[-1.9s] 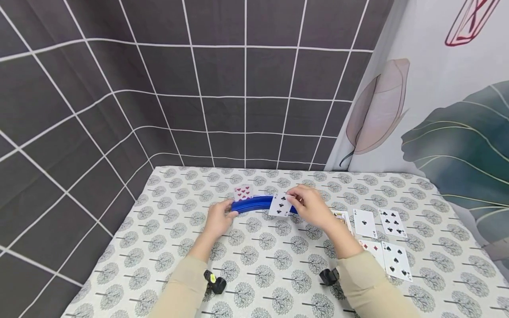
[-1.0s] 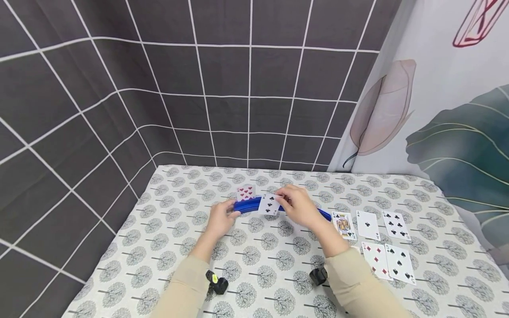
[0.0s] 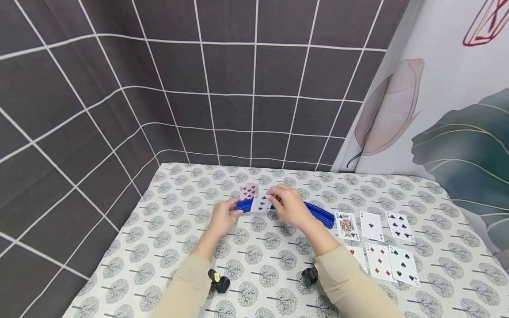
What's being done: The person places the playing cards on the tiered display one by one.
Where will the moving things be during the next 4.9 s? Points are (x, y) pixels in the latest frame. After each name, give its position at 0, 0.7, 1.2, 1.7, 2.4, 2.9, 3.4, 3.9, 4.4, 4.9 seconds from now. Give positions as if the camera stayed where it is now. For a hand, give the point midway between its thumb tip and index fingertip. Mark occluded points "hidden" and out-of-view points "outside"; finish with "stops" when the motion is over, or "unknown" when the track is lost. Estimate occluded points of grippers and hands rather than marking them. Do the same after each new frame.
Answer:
three of spades playing card: (262, 203) (254, 202) (252, 201) stops
right hand: (270, 198) (263, 196) (259, 196) (255, 199) (262, 198) (274, 198) (295, 198) (308, 199) (324, 200) (334, 200)

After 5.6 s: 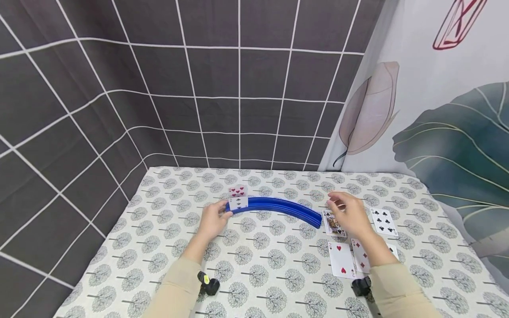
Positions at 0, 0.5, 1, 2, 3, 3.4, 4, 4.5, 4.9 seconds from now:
right hand: (333, 200) (342, 202) (350, 204) (363, 204) (377, 208) (382, 214) (389, 216) stops

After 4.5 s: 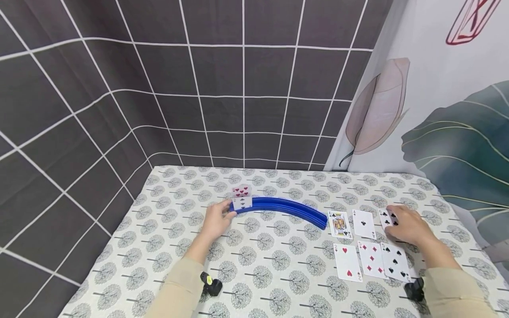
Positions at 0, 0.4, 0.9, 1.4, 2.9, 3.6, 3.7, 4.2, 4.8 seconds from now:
eight of clubs playing card: (388, 221) (388, 221) (390, 221) (393, 223) (392, 213) (386, 207) (383, 207) (371, 202) (358, 198)
right hand: (396, 218) (397, 218) (400, 219) (401, 217) (409, 203) (402, 196) (400, 196) (390, 194) (375, 190)

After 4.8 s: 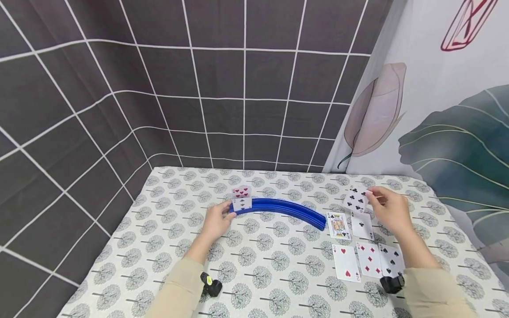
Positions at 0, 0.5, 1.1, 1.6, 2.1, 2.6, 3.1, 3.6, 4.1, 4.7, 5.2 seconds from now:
eight of clubs playing card: (356, 199) (347, 195) (336, 194) (326, 193) (318, 192) (309, 191) (300, 191) (292, 190) (285, 191) (278, 191) (274, 191)
right hand: (373, 192) (363, 187) (350, 188) (340, 186) (329, 185) (321, 184) (312, 184) (303, 184) (296, 184) (289, 185) (284, 184)

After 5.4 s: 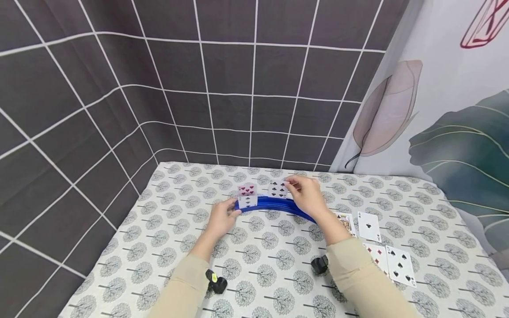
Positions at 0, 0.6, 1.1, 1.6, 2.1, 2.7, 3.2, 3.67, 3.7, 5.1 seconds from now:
right hand: (288, 183) (284, 185) (288, 187) (301, 193) (308, 195) (318, 199) (331, 202) (341, 207) (342, 207) (367, 222)

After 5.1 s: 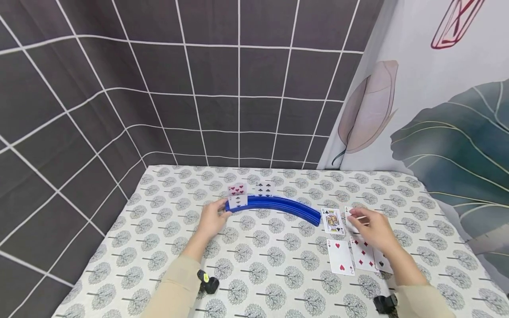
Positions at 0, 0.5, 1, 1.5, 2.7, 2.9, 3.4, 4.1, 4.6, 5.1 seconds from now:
five of spades playing card: (382, 262) (382, 262) (382, 262) (382, 262) (388, 257) (387, 258) (387, 257) (390, 246) (386, 231) (373, 219)
right hand: (353, 216) (365, 221) (373, 228) (380, 239) (389, 253) (392, 253) (389, 253) (398, 237) (399, 222) (387, 211)

